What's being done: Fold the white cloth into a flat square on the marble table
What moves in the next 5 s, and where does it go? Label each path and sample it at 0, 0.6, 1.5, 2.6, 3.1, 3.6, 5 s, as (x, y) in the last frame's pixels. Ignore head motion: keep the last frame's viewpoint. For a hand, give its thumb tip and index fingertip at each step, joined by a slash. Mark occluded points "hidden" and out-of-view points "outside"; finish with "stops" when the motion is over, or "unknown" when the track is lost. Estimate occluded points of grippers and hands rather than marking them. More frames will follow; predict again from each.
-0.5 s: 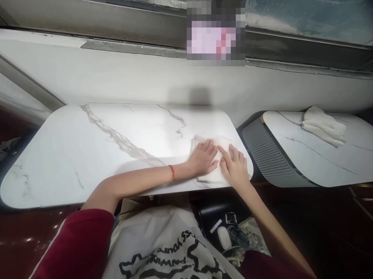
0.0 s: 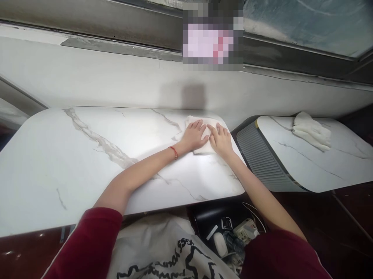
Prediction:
folded white cloth: (204, 136) (192, 123) (190, 127) (174, 159) (168, 129) (166, 120) (164, 146)
left hand: (206, 136)/(205, 127) (195, 120)/(193, 113) (192, 127)/(189, 118) (177, 160)/(177, 147) (168, 130)/(167, 120) (168, 120)/(166, 111) (164, 147)/(163, 133)
right hand: (211, 135)/(208, 126) (199, 119)/(196, 111) (196, 127)/(193, 118) (181, 157)/(178, 144) (170, 129)/(170, 119) (167, 118)/(168, 110) (167, 145)/(164, 133)

